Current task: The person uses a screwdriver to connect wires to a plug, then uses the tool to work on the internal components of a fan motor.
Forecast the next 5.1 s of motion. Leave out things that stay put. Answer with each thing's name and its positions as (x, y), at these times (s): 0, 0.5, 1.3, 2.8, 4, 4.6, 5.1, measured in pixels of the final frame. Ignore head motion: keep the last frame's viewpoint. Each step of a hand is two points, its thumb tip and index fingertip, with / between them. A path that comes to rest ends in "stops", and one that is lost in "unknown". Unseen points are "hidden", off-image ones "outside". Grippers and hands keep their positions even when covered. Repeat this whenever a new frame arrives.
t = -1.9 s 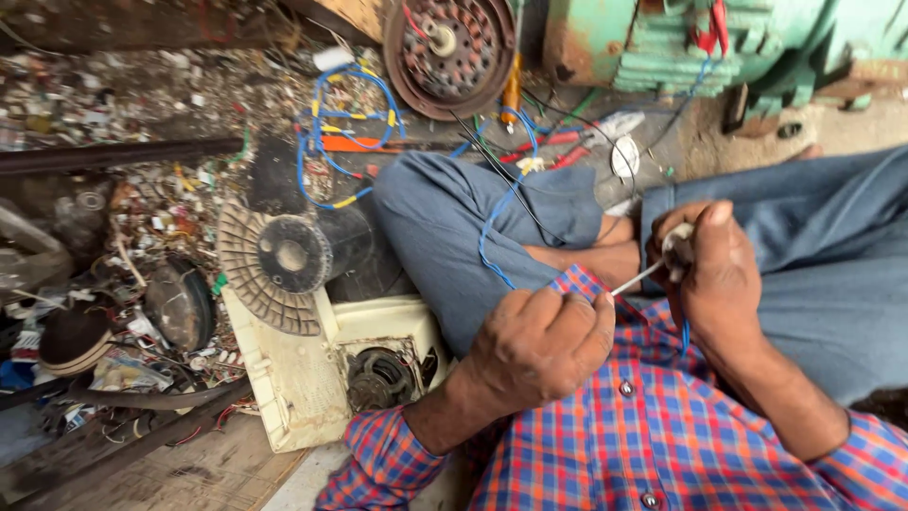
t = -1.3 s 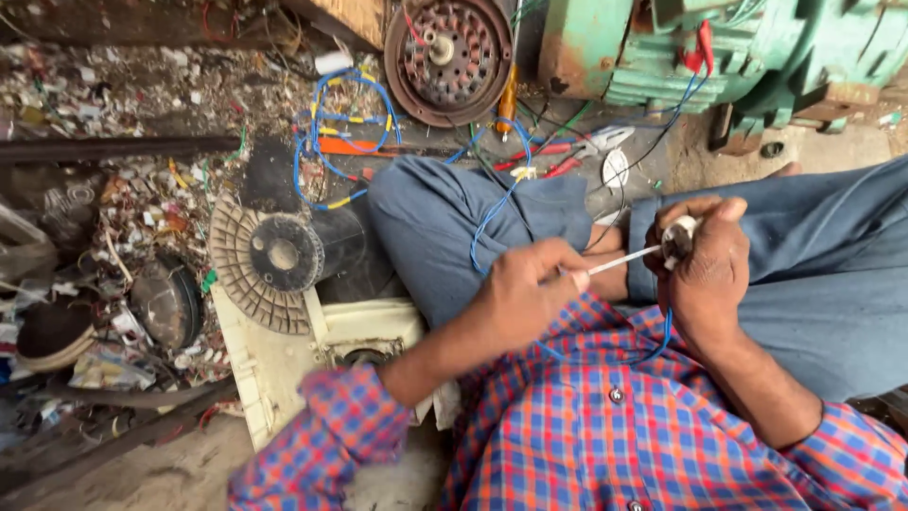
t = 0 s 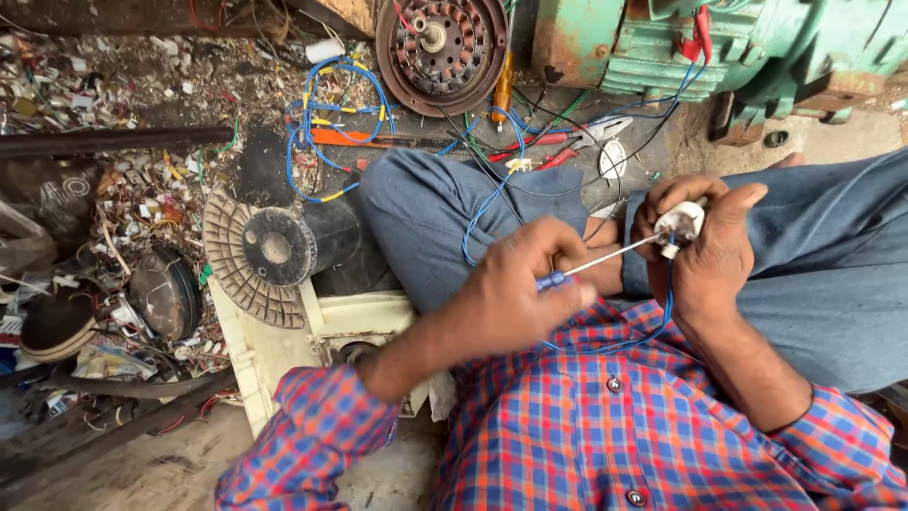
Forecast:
blue-handled screwdriver: (589, 264) (606, 256) (659, 247) (633, 264) (634, 258) (632, 301) (626, 289)
white plug body: (678, 226) (691, 221) (707, 242) (696, 277) (683, 261) (705, 242) (708, 238)
blue wire with yellow tape: (467, 247) (465, 248) (470, 257) (442, 253) (442, 258) (463, 238) (463, 230)
left hand: (580, 277)/(577, 267) (573, 272)/(570, 270) (709, 329)/(653, 257) (635, 299)/(628, 287) (633, 289)/(623, 277) (598, 351)/(602, 309) (603, 334)/(598, 296)
right hand: (766, 197)/(670, 218) (783, 193)/(684, 216) (834, 236)/(702, 239) (677, 282)/(684, 250) (672, 268)/(667, 237) (695, 242)/(716, 214) (699, 236)/(715, 210)

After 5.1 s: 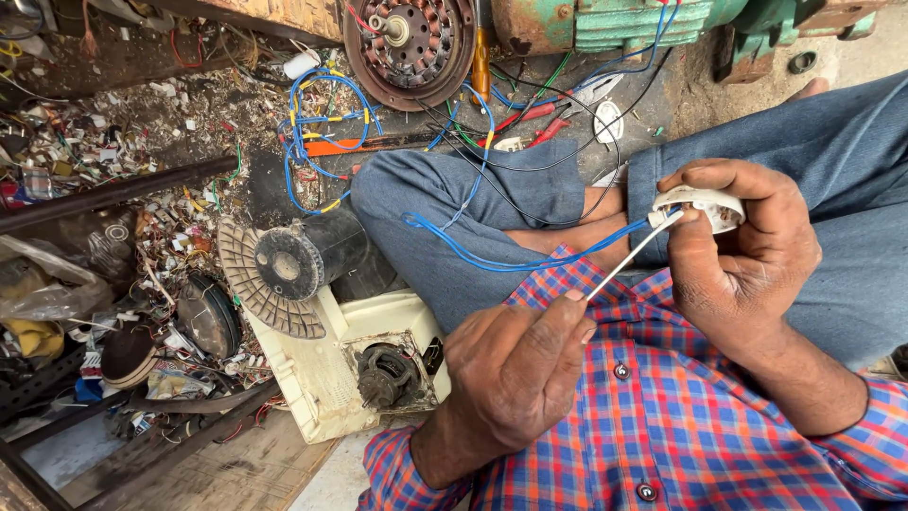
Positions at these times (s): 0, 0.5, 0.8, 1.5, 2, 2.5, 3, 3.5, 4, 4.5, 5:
blue-handled screwdriver: (607, 278) (614, 271) (612, 264) (563, 255) (567, 250) (573, 245) (558, 245) (590, 241) (629, 259) (627, 263) (572, 311)
white plug body: (698, 207) (670, 209) (672, 209) (636, 214) (628, 216) (633, 212) (625, 213) (647, 227) (657, 251) (650, 256) (635, 254)
blue wire with yellow tape: (440, 234) (441, 213) (439, 205) (438, 219) (450, 197) (450, 188) (444, 192) (426, 225) (420, 237) (413, 240) (420, 238)
left hand: (590, 327)/(576, 290) (586, 311)/(591, 298) (600, 322)/(588, 284) (559, 272)/(558, 253) (561, 267)/(567, 244) (564, 252)/(570, 227) (559, 250)/(572, 219) (596, 260)/(578, 226) (607, 286)/(599, 257) (603, 298)/(598, 266) (523, 338)/(533, 285)
right hand: (688, 206)/(701, 177) (673, 204)/(675, 188) (670, 201)/(670, 184) (643, 212)/(638, 195) (636, 216)/(626, 198) (641, 208)/(633, 196) (634, 208)/(625, 193) (669, 226)/(637, 197) (679, 271)/(656, 217) (636, 286)/(651, 256) (626, 263)/(638, 248)

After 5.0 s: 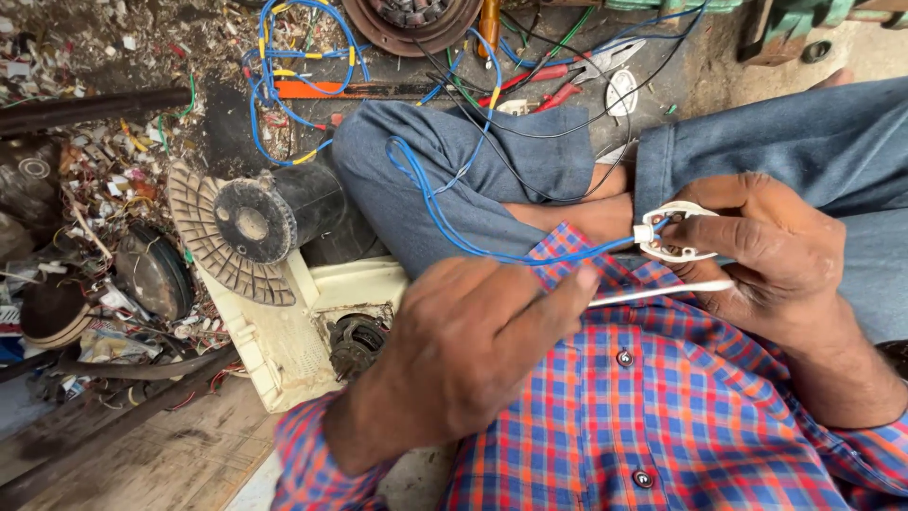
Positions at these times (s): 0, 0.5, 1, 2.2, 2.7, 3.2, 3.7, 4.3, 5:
blue-handled screwdriver: (624, 297) (605, 272) (614, 275) (642, 289) (645, 294) hidden hidden hidden (644, 291)
white plug body: (675, 231) (672, 239) (658, 242) (666, 254) (671, 262) (643, 249) (642, 251) (655, 241) (679, 252)
left hand: (558, 322)/(581, 264) (544, 324)/(571, 280) (572, 327)/(584, 280) (580, 348)/(583, 313) (579, 347)/(614, 298) (602, 324)/(595, 324) (592, 338)/(602, 321) (634, 338)/(623, 323) (635, 276)/(638, 251)
right hand: (661, 240)/(683, 225) (661, 250)/(672, 234) (658, 257)/(659, 238) (670, 264)/(668, 243) (680, 285)/(670, 270) (674, 274)/(642, 258) (668, 264)/(640, 245) (663, 254)/(651, 233) (663, 271)/(671, 248)

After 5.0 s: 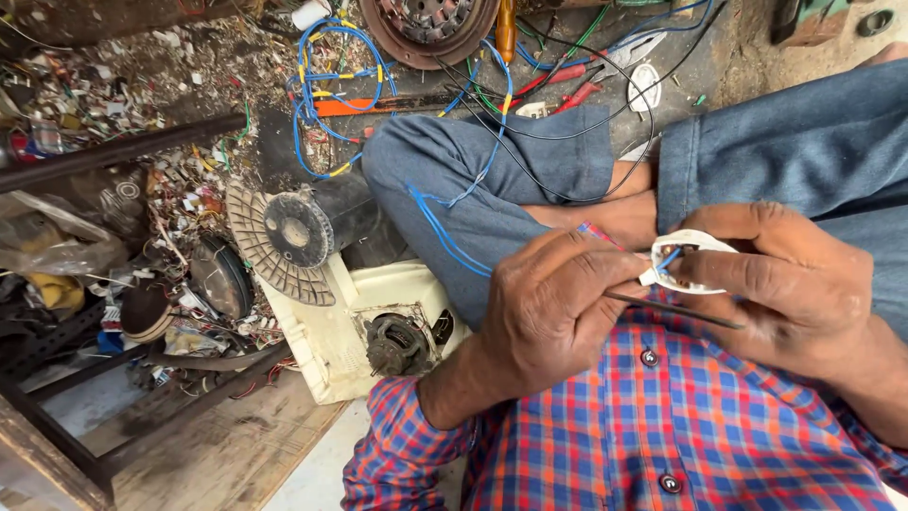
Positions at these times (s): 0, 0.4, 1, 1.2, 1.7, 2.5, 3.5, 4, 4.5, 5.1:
blue-handled screwdriver: (645, 302) (654, 329) (640, 326) (652, 333) (647, 311) (640, 277) (675, 274) (669, 268) (661, 272) (650, 266)
white plug body: (688, 261) (684, 263) (687, 268) (687, 260) (690, 244) (692, 244) (687, 238) (682, 242) (681, 240) (677, 236)
blue wire with yellow tape: (430, 216) (445, 182) (446, 194) (446, 188) (453, 199) (469, 199) (474, 199) (475, 199) (472, 201) (468, 203)
left hand: (638, 287)/(636, 263) (631, 275)/(645, 256) (637, 284)/(646, 261) (638, 285)/(647, 261) (637, 265)/(642, 230) (606, 316)/(607, 286) (641, 321)/(633, 309) (631, 331)/(625, 317) (631, 336)/(627, 307) (610, 316)/(606, 292)
right hand: (674, 281)/(678, 258) (670, 295)/(681, 259) (657, 308)/(686, 266) (663, 294)/(683, 261) (674, 263)/(684, 242) (675, 269)/(687, 249) (674, 264)/(681, 247) (667, 268)/(675, 247) (661, 266)/(673, 240) (661, 261)/(669, 237)

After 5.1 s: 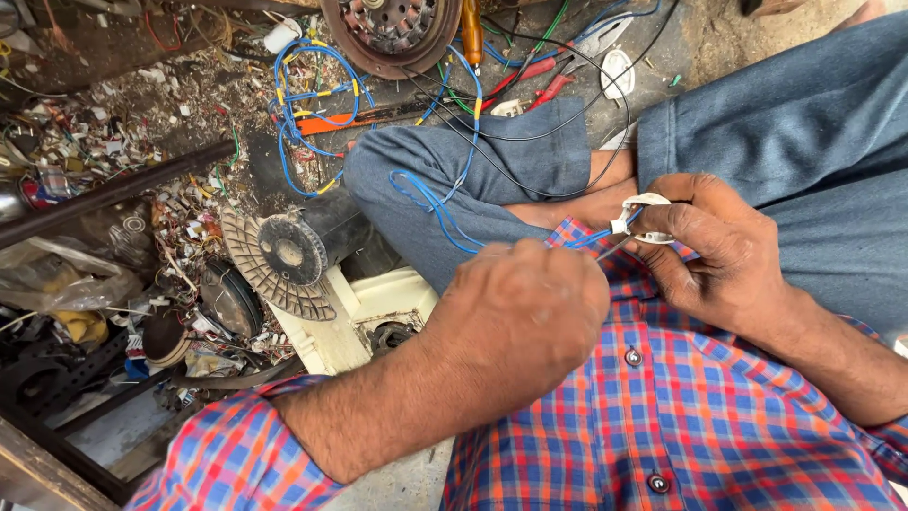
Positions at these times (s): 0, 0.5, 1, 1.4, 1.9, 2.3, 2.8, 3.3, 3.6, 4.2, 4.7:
blue-handled screwdriver: (610, 251) (609, 237) (615, 261) (617, 253) (624, 268) (546, 234) (587, 194) (666, 118) (708, 77) (672, 43) (664, 51)
white plug body: (645, 217) (645, 214) (663, 211) (634, 226) (639, 238) (629, 232) (634, 215) (679, 202) (690, 189) (705, 180) (684, 191)
blue wire with yellow tape: (436, 207) (429, 201) (412, 204) (392, 209) (386, 203) (395, 204) (399, 213) (451, 221) (460, 157) (490, 116) (490, 119)
left hand: (576, 305)/(570, 282) (568, 274)/(559, 259) (555, 264)/(556, 247) (597, 262)/(588, 227) (588, 269)/(587, 235) (586, 240)/(571, 225) (597, 239)/(591, 198) (605, 211)/(604, 191) (651, 82)/(648, 72) (635, 50)/(634, 43) (629, 63)/(626, 65)
right hand: (633, 243)/(636, 219) (641, 231)/(639, 212) (653, 229)/(670, 214) (638, 255)/(639, 229) (635, 278)/(635, 235) (623, 264)/(622, 234) (617, 262)/(629, 214) (664, 208)/(655, 184) (671, 198)/(661, 180) (690, 178)/(680, 164) (706, 171)/(673, 169)

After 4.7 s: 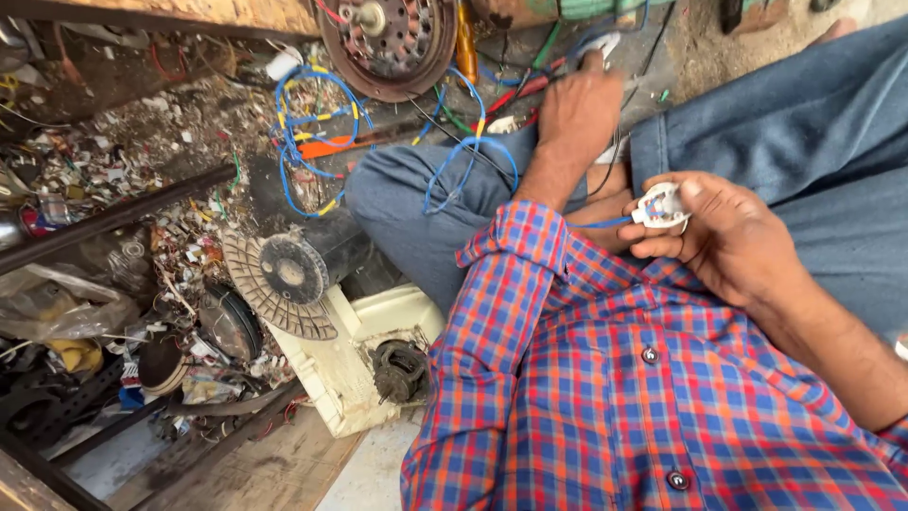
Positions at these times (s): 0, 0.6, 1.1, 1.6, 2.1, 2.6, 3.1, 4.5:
blue-handled screwdriver: (641, 73) (632, 82) (602, 87) (625, 267) (598, 269) (610, 271) (629, 274) (697, 269)
white plug body: (664, 206) (655, 217) (664, 213) (681, 202) (687, 196) (685, 225) (683, 192) (662, 190)
white plug cover: hidden (616, 80) (628, 124) (652, 206) (663, 209) (673, 213) (683, 205) (665, 184)
blue wire with yellow tape: (474, 142) (472, 163) (456, 174) (445, 187) (442, 186) (445, 185) (449, 177) (432, 246)
left hand: (608, 85)/(606, 87) (604, 95)/(592, 89) (571, 95)/(561, 77) (669, 247)/(651, 193) (660, 239)/(650, 194) (663, 248)/(658, 205) (667, 244)/(664, 205) (666, 233)/(668, 205)
right hand: (684, 186)/(652, 185) (686, 195)/(640, 196) (698, 192)/(648, 193) (721, 175)/(648, 179) (727, 169)/(645, 177) (742, 175)/(650, 183) (690, 207)/(644, 184) (694, 182)/(657, 170)

